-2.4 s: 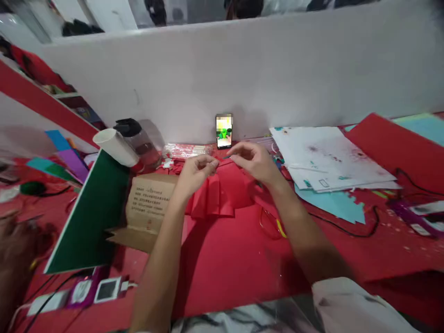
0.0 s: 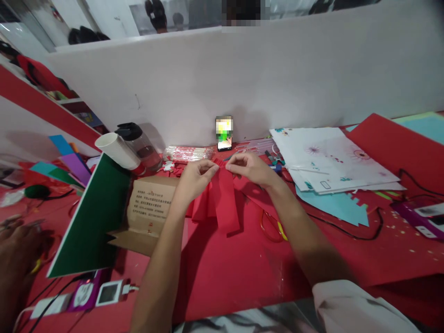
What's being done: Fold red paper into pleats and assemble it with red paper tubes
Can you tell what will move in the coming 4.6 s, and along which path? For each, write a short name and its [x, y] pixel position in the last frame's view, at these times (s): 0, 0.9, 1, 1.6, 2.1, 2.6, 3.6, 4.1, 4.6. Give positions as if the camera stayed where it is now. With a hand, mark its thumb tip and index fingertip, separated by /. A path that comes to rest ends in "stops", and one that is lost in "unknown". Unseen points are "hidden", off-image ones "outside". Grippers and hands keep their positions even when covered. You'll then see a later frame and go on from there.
left hand: [221, 166]/[219, 173] [220, 169]/[216, 175] [219, 169]/[216, 176] [218, 169]/[216, 174] [221, 167]/[220, 175] [221, 168]/[220, 169] [219, 165]/[220, 163] [219, 167]/[219, 168] [220, 168]/[219, 172]
right hand: [225, 168]/[227, 171] [224, 170]/[225, 174] [225, 170]/[225, 175] [222, 171]/[220, 171] [224, 170]/[221, 171] [222, 169]/[219, 167] [223, 165]/[222, 163] [222, 166]/[222, 166] [222, 169]/[222, 170]

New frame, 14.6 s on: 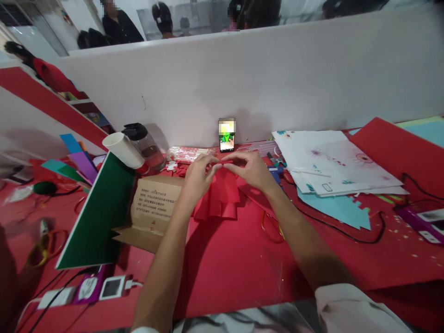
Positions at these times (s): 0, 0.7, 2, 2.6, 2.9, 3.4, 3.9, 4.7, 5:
red paper strip being pleated: [227, 182] [232, 181] [235, 180] [241, 184] [239, 183] [238, 181] [237, 182] [233, 178] [233, 176]
left hand: [220, 164]/[221, 165] [223, 167]/[224, 164] [226, 164]/[225, 170] [226, 165]/[225, 169] [227, 165]/[225, 168] [228, 169]/[227, 170] [229, 169]/[231, 170] [226, 165]/[226, 164] [226, 165]/[228, 162]
right hand: [222, 165]/[220, 161] [224, 164]/[221, 163] [229, 162]/[230, 164] [228, 164]/[227, 163] [229, 164]/[228, 161] [228, 164]/[228, 164] [231, 169]/[229, 167] [228, 169]/[226, 162] [230, 163]/[227, 160]

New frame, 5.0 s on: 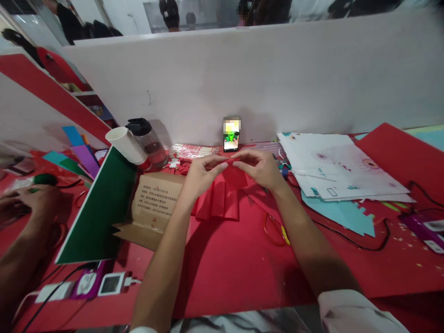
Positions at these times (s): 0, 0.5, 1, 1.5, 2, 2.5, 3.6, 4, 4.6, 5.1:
left hand: [229, 164]/[230, 162] [226, 163]/[229, 161] [225, 166]/[227, 169] [224, 166]/[222, 172] [229, 167]/[231, 161] [226, 164]/[227, 163] stops

